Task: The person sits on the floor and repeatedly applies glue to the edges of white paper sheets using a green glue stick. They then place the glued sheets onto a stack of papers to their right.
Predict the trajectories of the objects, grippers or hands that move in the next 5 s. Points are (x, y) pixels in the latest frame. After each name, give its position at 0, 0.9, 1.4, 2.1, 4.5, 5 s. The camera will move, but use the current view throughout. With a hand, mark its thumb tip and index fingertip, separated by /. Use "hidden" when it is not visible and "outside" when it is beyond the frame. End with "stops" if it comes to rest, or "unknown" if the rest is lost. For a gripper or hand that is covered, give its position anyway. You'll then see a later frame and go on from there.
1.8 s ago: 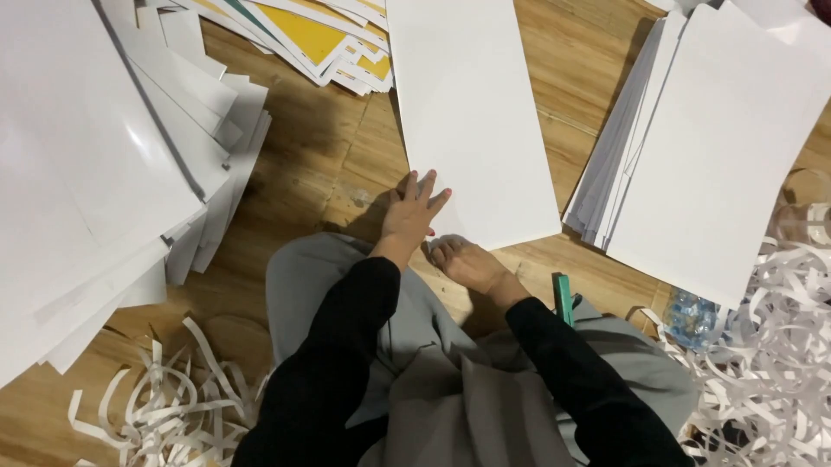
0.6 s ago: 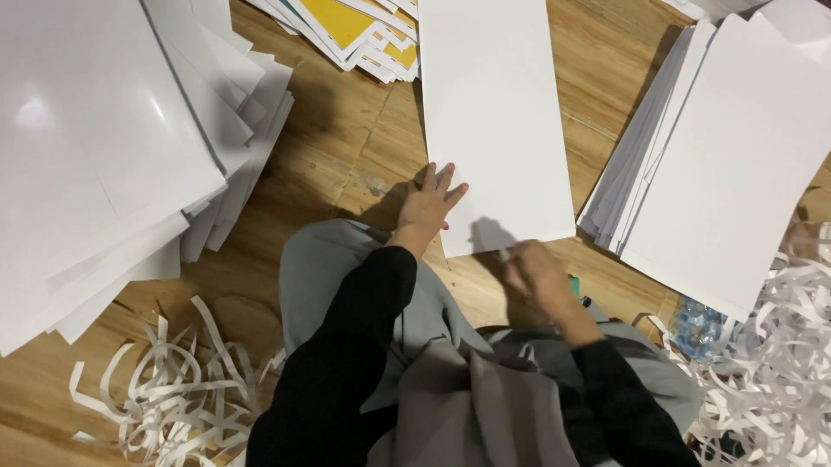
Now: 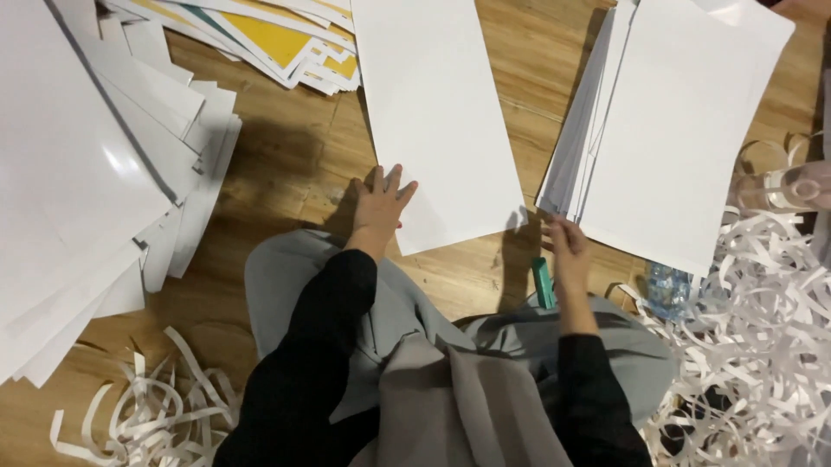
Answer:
white paper envelope: (435, 110) (438, 122) (437, 105) (441, 110) hidden (18, 184)
white paper envelope: (675, 132) (675, 132) (675, 132) (675, 132) (601, 98) (468, 132)
left hand: (397, 223)/(414, 186) (421, 249)/(426, 227) (421, 228)/(414, 217) (388, 237)/(377, 214) unknown
right hand: (552, 224)/(551, 217) (507, 219)/(524, 212) (457, 225)/(458, 209) (493, 230)/(505, 212) (566, 214)/(553, 195) (422, 252)/(421, 242)

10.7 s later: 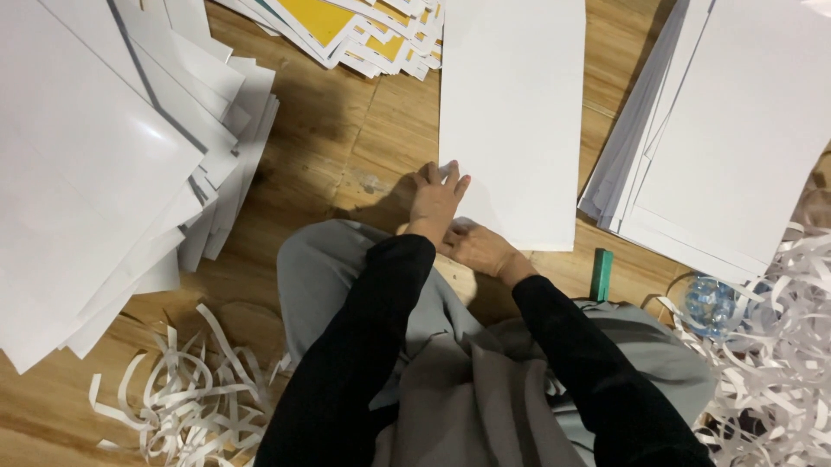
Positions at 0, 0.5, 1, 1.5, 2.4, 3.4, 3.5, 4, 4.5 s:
white paper envelope: (512, 119) (512, 119) (511, 125) (504, 123) (507, 101) (505, 108) (507, 112) (509, 116) (516, 119)
green glue stick: (601, 275) (601, 275) (601, 275) (601, 275) (601, 275) (601, 275) (601, 275) (601, 275) (524, 233)
left hand: (441, 199)/(467, 179) (442, 197)/(468, 179) (443, 201)/(469, 180) (459, 252)/(470, 208) (476, 226)/(473, 217) (433, 218)/(433, 183) (433, 220)/(432, 181) (437, 228)/(431, 176) (439, 236)/(461, 180)
right hand: (451, 249)/(449, 248) (468, 252)/(468, 243) outside (554, 232)/(567, 237) (514, 228)/(513, 221) (551, 226)/(566, 228) (555, 225)/(568, 233) (570, 234)/(579, 244) (516, 251)/(530, 226)

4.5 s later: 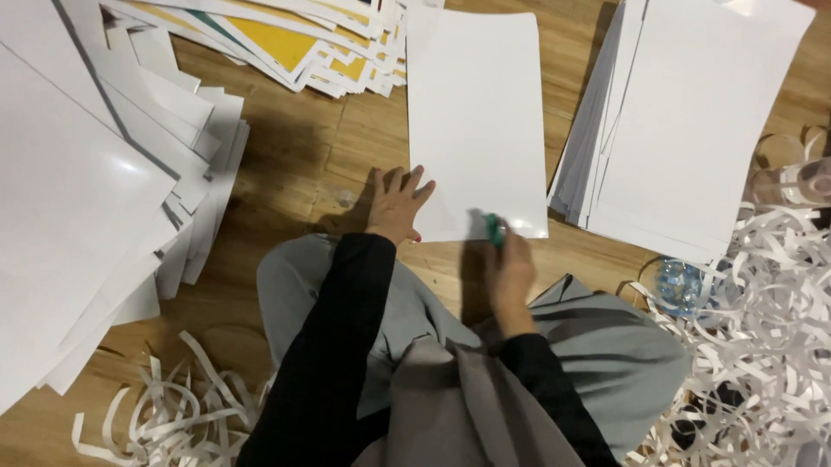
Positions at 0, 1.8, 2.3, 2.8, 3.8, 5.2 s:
white paper envelope: (476, 126) (463, 54) (284, 125) (98, 198) stops
white paper envelope: (697, 123) (697, 123) (697, 123) (620, 57) (440, 131) (440, 131)
large glossy white envelope: hidden hidden hidden (736, 118) (736, 118) (621, 44)
green glue stick: (496, 232) (539, 271) stops
left hand: (416, 242)/(431, 187) (394, 130)/(382, 113) unknown
right hand: (490, 250)/(500, 225) (649, 243)/(665, 243) (697, 222)/(736, 230) (672, 211)/(686, 202) (614, 227)/(612, 225) (741, 201)/(763, 203)

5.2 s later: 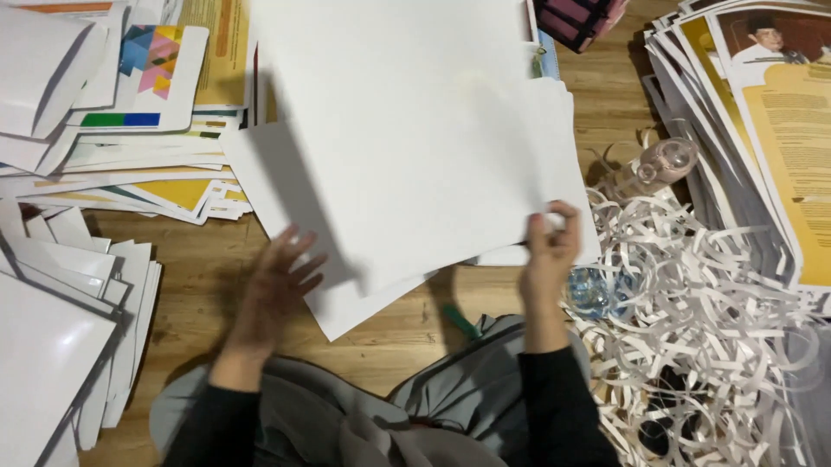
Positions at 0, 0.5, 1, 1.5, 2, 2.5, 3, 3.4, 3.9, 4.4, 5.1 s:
white paper envelope: (296, 227) (296, 227) (296, 227) (296, 227) (296, 227) (324, 218) (324, 212) (317, 181) (411, 172) (569, 128) (543, 164)
large glossy white envelope: (409, 130) (187, 261) outside outside stops
glossy white envelope: (45, 71) (45, 71) (45, 71) (45, 71) (45, 71) (45, 71) (45, 71) (45, 71) (45, 71) (45, 71) outside
green glue stick: (458, 320) (458, 318) (458, 317) (511, 296) (536, 301) stops
right hand: (534, 214)/(547, 210) (404, 292)/(405, 269) (447, 325)/(459, 294) (524, 302)/(510, 283) (458, 318)/(452, 291) (412, 293)/(424, 265) (430, 295)/(426, 299) (427, 285)/(414, 287) (478, 279)/(487, 255) (587, 239)/(596, 237) (317, 309)/(311, 285)

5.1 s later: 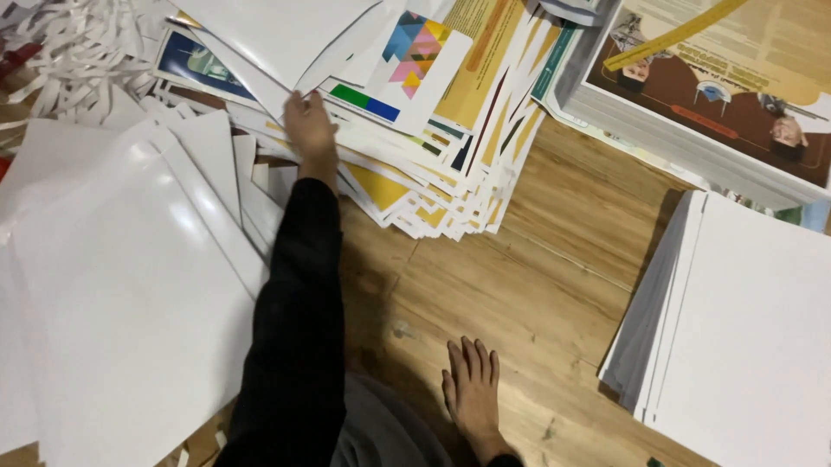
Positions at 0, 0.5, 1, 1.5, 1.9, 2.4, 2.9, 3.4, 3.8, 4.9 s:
glossy white envelope: (279, 29) (290, 35) (294, 41) (490, 197) (520, 296) (518, 295) (517, 298) (517, 297) (515, 298) (523, 300)
left hand: (313, 93)/(298, 92) (303, 59)/(299, 71) (315, 73)/(307, 73) (468, 308)/(465, 291) (455, 369)/(476, 341) stops
right hand: (446, 370)/(450, 342) (449, 368)/(455, 338) (452, 367)/(456, 337) (481, 377)/(491, 357) (485, 417)/(484, 397) (463, 406)/(461, 400) (463, 406)/(462, 399) (459, 406)/(459, 397) (467, 410)/(466, 395) outside

